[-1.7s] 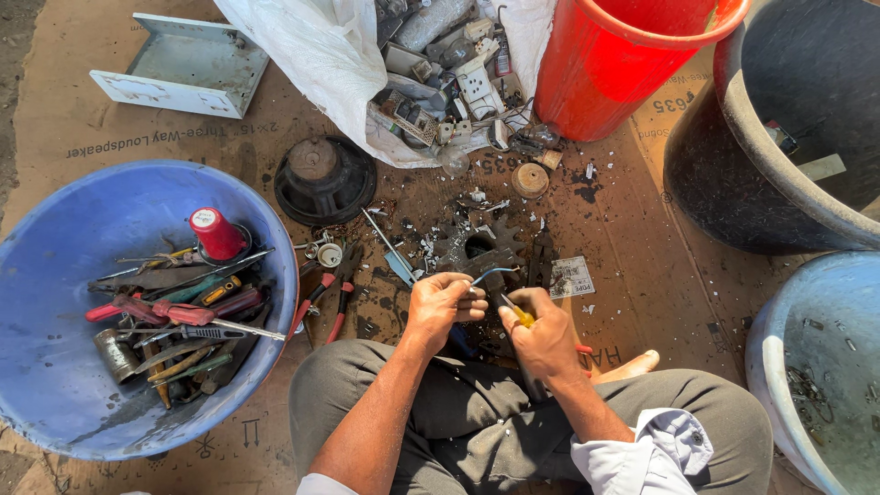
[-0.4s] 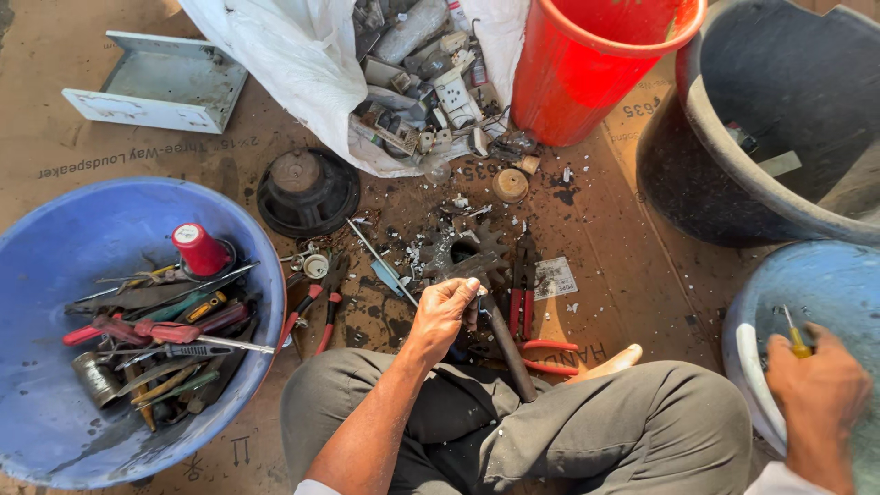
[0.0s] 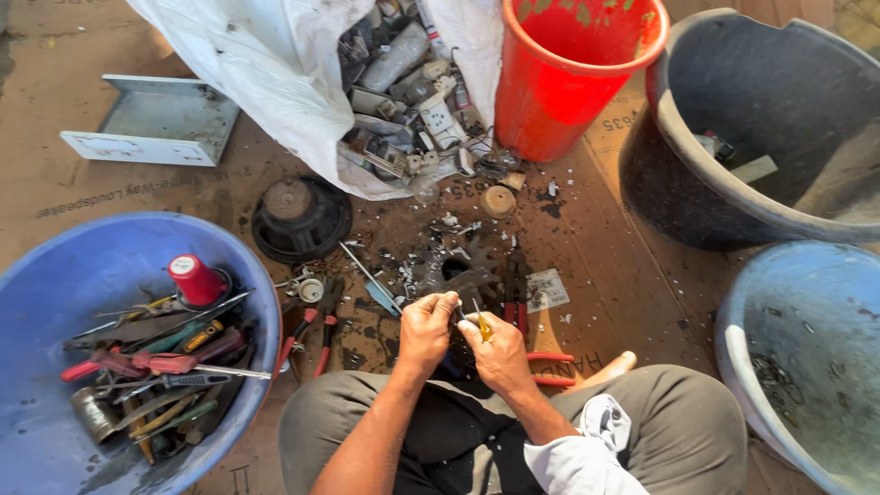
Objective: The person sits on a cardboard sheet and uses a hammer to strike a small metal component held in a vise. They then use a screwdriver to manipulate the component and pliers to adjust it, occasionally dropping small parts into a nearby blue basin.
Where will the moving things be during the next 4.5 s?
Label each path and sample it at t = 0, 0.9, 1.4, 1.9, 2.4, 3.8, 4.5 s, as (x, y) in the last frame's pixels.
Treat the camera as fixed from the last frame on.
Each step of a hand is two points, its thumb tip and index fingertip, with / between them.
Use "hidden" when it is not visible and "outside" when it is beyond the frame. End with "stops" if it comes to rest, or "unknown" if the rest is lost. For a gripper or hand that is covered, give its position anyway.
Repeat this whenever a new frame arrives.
small metal component: (458, 304) (456, 285) (463, 294) (461, 297) stops
left hand: (454, 294)/(460, 305) (442, 280)/(455, 275) (453, 292)/(462, 286) stops
right hand: (463, 322)/(462, 315) (530, 243)/(522, 235) (492, 320)/(488, 302) (491, 322)/(488, 304) (491, 322)/(489, 300) (486, 324)/(486, 304) (495, 323)/(475, 319)

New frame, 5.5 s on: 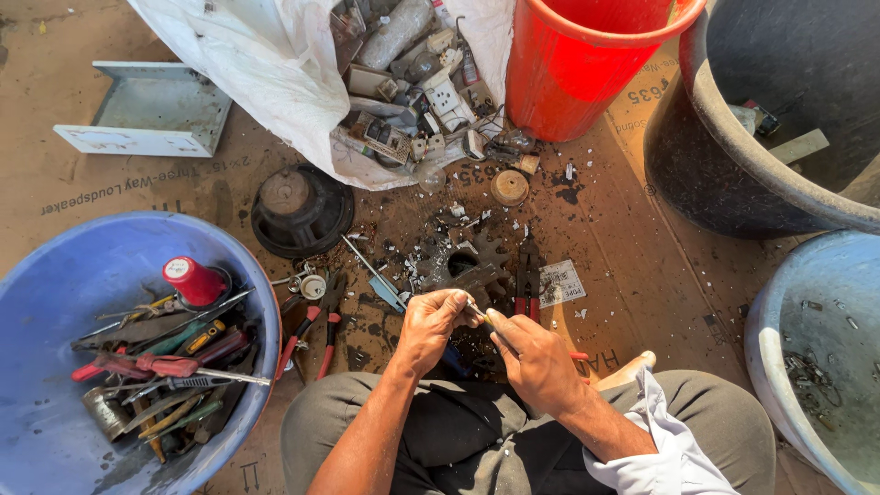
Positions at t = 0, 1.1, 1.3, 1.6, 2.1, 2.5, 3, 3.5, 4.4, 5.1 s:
small yellow-handled screwdriver: hidden (497, 322) (527, 298) (558, 317) (606, 310) (528, 362) (530, 361) (528, 359) (525, 372) (561, 351)
red-handled combination pliers: (577, 359) (577, 359) (577, 359) (575, 336) (571, 298) (494, 357) (493, 354) (492, 351) (497, 342) (484, 348)
small metal component: (473, 309) (386, 267) (403, 266) (425, 277) (439, 280) (451, 295) (457, 299) (459, 297) (467, 297) (509, 308)
left hand: (461, 295)/(474, 304) (384, 260)/(392, 259) (396, 267)/(401, 258) (418, 273)/(424, 261) (436, 284)/(437, 272) (443, 296)/(453, 283) (449, 302)/(458, 290) (450, 301)/(459, 294) (473, 321)/(483, 305) (499, 350)/(483, 334)
right hand: (494, 339)/(488, 312) (483, 330)/(491, 323) (524, 333)/(531, 316) (534, 351)/(542, 348) (586, 343)/(578, 314) (515, 399)/(484, 365) (511, 395)/(482, 370) (514, 393)/(486, 376) (506, 381)/(502, 365) (529, 346)/(531, 307)

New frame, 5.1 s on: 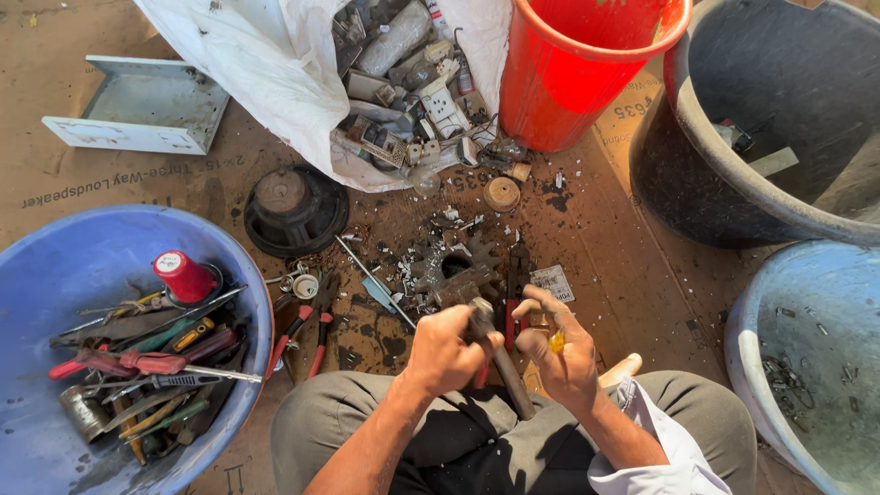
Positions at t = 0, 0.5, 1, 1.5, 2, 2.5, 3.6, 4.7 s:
small yellow-handled screwdriver: (555, 340) (586, 327) (543, 342) (490, 352) (485, 353) (482, 356) (478, 339) (480, 347)
red-handled combination pliers: (481, 337) (495, 303) (458, 317) (398, 308) stops
small metal component: (506, 298) (541, 307) (506, 333) (457, 333) (451, 332) (456, 340) (456, 325) (458, 329)
left hand: (496, 339)/(480, 324) (484, 321)/(427, 281) (382, 286)/(400, 266) (307, 262)/(358, 268) (307, 253)/(365, 260) (316, 251)/(367, 262) (312, 257)/(342, 271) (318, 256)/(347, 269)
right hand: (526, 335)/(527, 298) (547, 308)/(541, 296) (515, 325)/(503, 323) (498, 364)/(484, 349) (494, 364)/(480, 348) (493, 364)/(475, 356) (489, 362)/(476, 330) (487, 353)/(472, 354)

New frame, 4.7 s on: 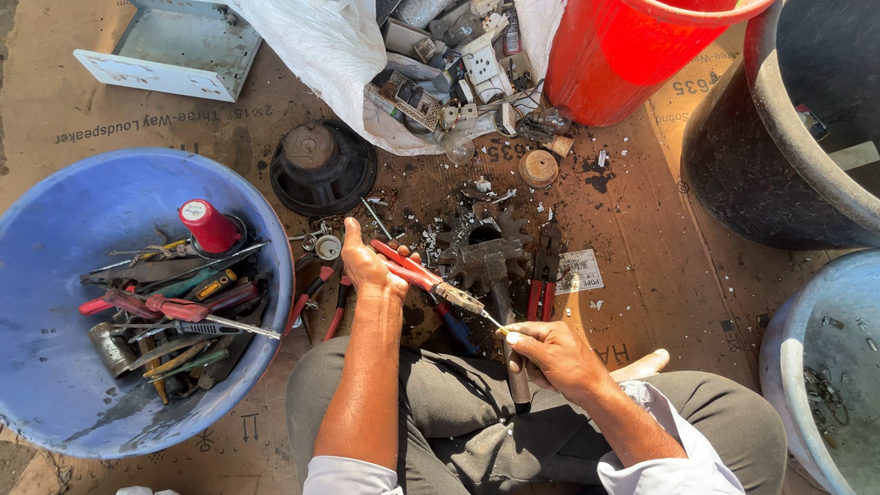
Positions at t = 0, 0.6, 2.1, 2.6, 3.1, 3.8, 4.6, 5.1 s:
small yellow-handled screwdriver: (505, 331) (501, 337) (509, 328) (519, 344) (513, 333) (515, 333) (520, 328) (522, 325)
right hand: (511, 339)/(495, 338) (507, 348)/(497, 339) (511, 340)/(515, 325) (518, 340)/(513, 354) (509, 340)/(518, 334) (513, 341)/(524, 338) (514, 334)/(532, 331) (521, 331)/(534, 324)

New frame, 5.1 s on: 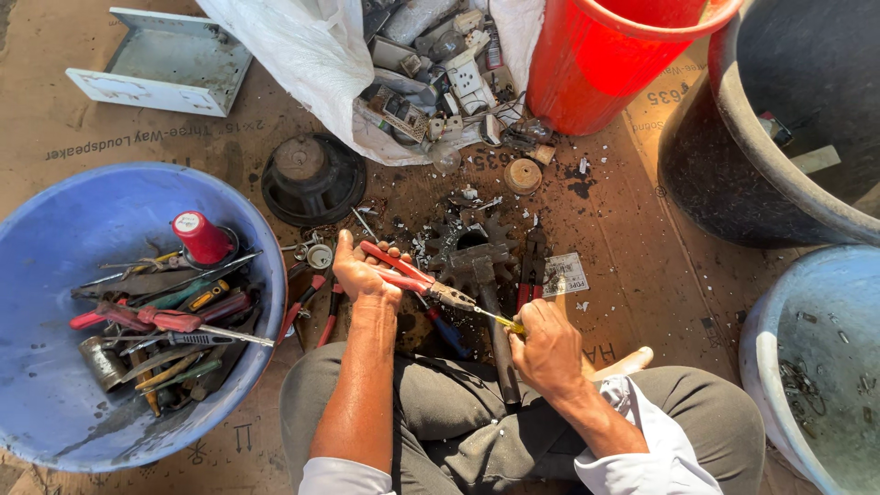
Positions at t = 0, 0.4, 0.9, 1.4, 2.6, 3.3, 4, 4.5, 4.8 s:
small yellow-handled screwdriver: (509, 323) (510, 323) (510, 323) (510, 321) (516, 321) (553, 361) (506, 381) stops
red-handled combination pliers: (421, 282) (420, 283) (424, 285) (425, 282) (415, 287) (423, 297) (449, 303) (401, 290) (398, 290)
small metal component: (473, 307) (474, 308) (479, 309) (476, 305) (475, 305) (475, 321) (505, 339) (521, 312) (505, 331)
left hand: (339, 232)/(370, 244) (339, 234)/(368, 248) (341, 234)/(370, 249) (341, 234)/(368, 246) (335, 242)/(360, 255) (344, 240)/(373, 252) (375, 235)/(410, 215) (357, 238)/(365, 231) (365, 252)/(340, 239)
right hand: (508, 329)/(521, 322) (510, 330)/(522, 320) (515, 333)/(524, 309) (515, 330)/(524, 306) (512, 335)/(515, 321) (559, 307)/(543, 302) (516, 313)/(501, 321) (526, 304)/(515, 322) (511, 325)/(515, 318)

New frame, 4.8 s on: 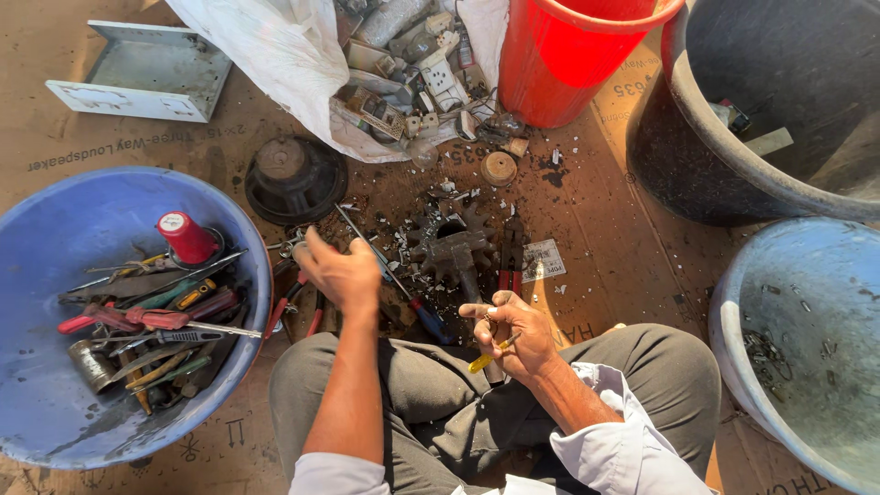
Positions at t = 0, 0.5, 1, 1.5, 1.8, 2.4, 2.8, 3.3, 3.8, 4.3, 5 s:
small yellow-handled screwdriver: (491, 355) (528, 285) (527, 293) hidden hidden hidden hidden hidden hidden hidden hidden
small metal component: (488, 312) (492, 298) (493, 299) (488, 294) (489, 294) (489, 298) (488, 294) (472, 285) (470, 276) (478, 272) (486, 277)
left hand: (353, 242)/(328, 231) (482, 295)/(497, 302) (482, 291)/(491, 297) (482, 288)/(491, 297) (483, 290)/(491, 296) (480, 296)/(485, 299) (482, 293)/(487, 296) (469, 287)/(469, 279) (469, 279)/(468, 273) (469, 274)/(477, 270) (478, 277)/(486, 275)
right hand: (494, 307)/(497, 299) (504, 294)/(511, 292) (500, 301)/(512, 293) (500, 301)/(514, 293) (497, 299)/(512, 289) (497, 300)/(513, 290) (498, 298)/(515, 290) (525, 283)/(542, 275) (804, 320)/(839, 327) (505, 273)/(493, 263) (491, 284)/(489, 274)

